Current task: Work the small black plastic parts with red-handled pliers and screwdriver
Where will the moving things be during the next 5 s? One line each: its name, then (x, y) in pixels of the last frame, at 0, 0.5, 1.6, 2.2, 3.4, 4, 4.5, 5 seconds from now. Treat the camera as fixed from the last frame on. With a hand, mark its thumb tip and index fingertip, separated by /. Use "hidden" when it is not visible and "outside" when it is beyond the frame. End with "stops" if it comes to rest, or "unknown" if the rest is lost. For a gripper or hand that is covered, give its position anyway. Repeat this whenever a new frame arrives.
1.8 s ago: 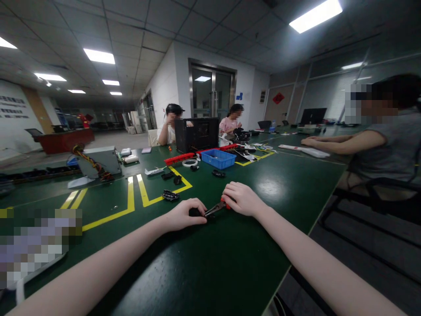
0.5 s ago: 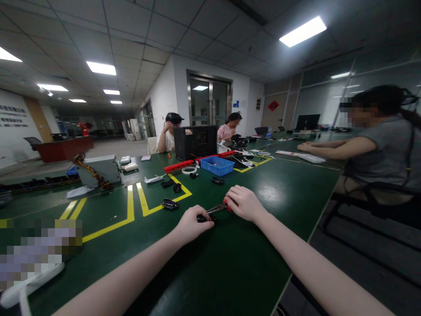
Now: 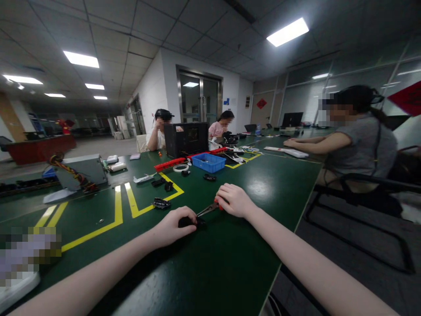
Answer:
right hand: (217, 198)/(219, 201) (216, 197)/(218, 201) (212, 200)/(215, 203) (209, 203)/(213, 206) (210, 215)/(215, 207) (215, 207)/(215, 203) (215, 207)/(214, 202) (216, 203)/(216, 197)

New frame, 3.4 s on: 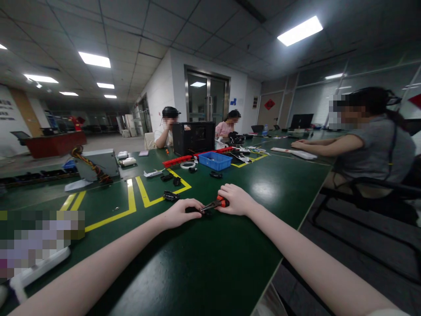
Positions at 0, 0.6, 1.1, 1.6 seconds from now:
right hand: (217, 207)/(222, 201) (222, 200)/(221, 197) (222, 200)/(221, 196) (223, 197)/(223, 191)

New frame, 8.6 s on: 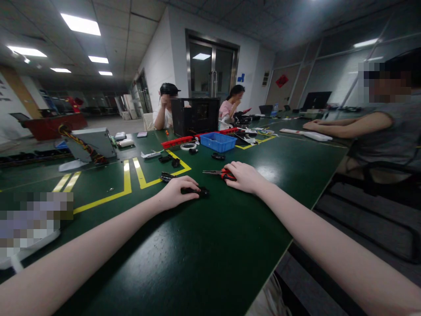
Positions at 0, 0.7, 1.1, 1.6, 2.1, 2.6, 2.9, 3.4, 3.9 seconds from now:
red-handled needle-nose pliers: (225, 174) (220, 182) (219, 184) (222, 185) (220, 183) (221, 183) stops
right hand: (227, 179)/(225, 170) (217, 191)/(220, 180) (216, 192)/(221, 181) (217, 189)/(225, 183) (216, 188)/(223, 181) (218, 188)/(225, 183) stops

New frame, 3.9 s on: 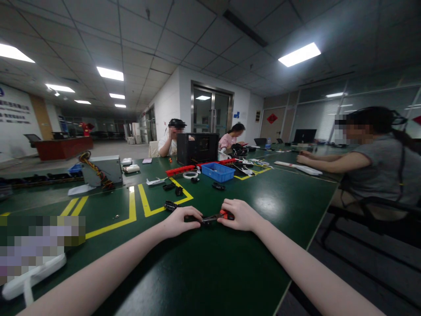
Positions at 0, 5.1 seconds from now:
red-handled needle-nose pliers: (222, 215) (230, 210)

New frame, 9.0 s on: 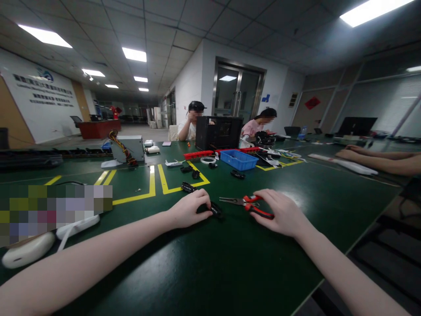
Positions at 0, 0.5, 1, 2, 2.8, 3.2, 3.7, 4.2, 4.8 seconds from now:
red-handled needle-nose pliers: (249, 204) (247, 209) stops
left hand: (212, 214)/(210, 211) (210, 212)/(214, 209) (210, 213)/(214, 211) (210, 216)/(213, 211) (209, 212)/(213, 211) (210, 214)/(214, 211) (211, 215)/(214, 212) (211, 215)/(215, 212) (210, 213)/(219, 203)
right hand: (253, 212)/(252, 197) (251, 216)/(248, 200) (248, 217)/(245, 201) (248, 219)/(245, 202) (247, 218)/(246, 208) (247, 220)/(246, 209) stops

